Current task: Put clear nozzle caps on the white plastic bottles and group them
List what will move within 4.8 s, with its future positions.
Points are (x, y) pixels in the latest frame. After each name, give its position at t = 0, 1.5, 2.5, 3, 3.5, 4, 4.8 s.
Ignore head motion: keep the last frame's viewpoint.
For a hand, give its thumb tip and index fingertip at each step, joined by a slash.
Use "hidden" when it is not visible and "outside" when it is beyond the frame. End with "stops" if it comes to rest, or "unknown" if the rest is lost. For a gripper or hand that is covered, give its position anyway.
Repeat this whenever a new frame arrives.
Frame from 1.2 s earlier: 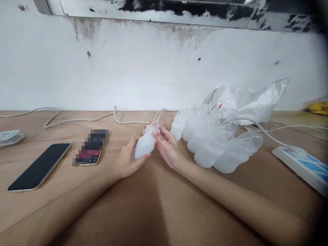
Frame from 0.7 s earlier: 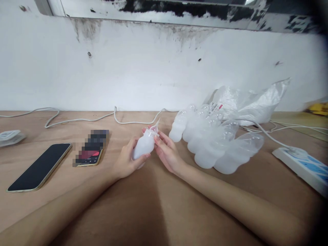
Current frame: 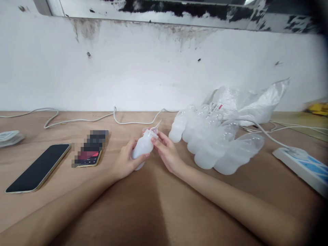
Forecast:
white plastic bottle: (143, 146) (143, 148) (145, 150) (151, 155) (149, 163) (152, 156) (154, 158)
clear screw-on nozzle: (153, 133) (156, 135) (159, 137) (169, 143) (172, 144) (169, 144) (171, 147)
left hand: (148, 153)/(145, 145) (150, 157)/(146, 144) (151, 159)/(148, 147) (154, 162)/(154, 145) (155, 164)/(160, 156) (157, 163)/(154, 148) (156, 166)/(154, 151)
right hand: (151, 137)/(149, 130) (153, 142)/(156, 122) (149, 143)/(155, 129) (157, 140)/(159, 130) (156, 152)/(152, 146) (151, 144)/(151, 142) (153, 146)/(150, 141)

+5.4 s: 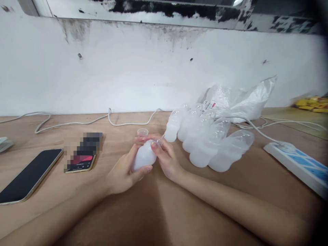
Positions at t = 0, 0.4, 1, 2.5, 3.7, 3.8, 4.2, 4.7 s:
white plastic bottle: (145, 156) (143, 155) (128, 143) (137, 148) (137, 153) stops
clear dome cap: (142, 133) (142, 133) (145, 132) (153, 133) (152, 141) (151, 140) (150, 142) (147, 141)
clear screw-on nozzle: (156, 143) (154, 140) (130, 125) (149, 135) hidden hidden hidden hidden
left hand: (151, 166)/(149, 143) (148, 161)/(143, 146) (134, 143)/(129, 136) (141, 155)/(136, 143) (143, 162)/(139, 147) stops
right hand: (151, 143)/(142, 140) (152, 140)/(144, 132) (140, 135)/(149, 122) (152, 144)/(143, 132) (150, 155)/(143, 142) (150, 154)/(143, 142) (148, 155)/(141, 143) (145, 157)/(139, 141)

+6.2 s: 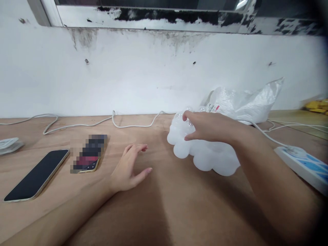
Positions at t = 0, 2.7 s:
left hand: (148, 168)/(149, 148) (123, 200)/(132, 179)
right hand: (187, 136)/(185, 123) (162, 190)/(148, 169)

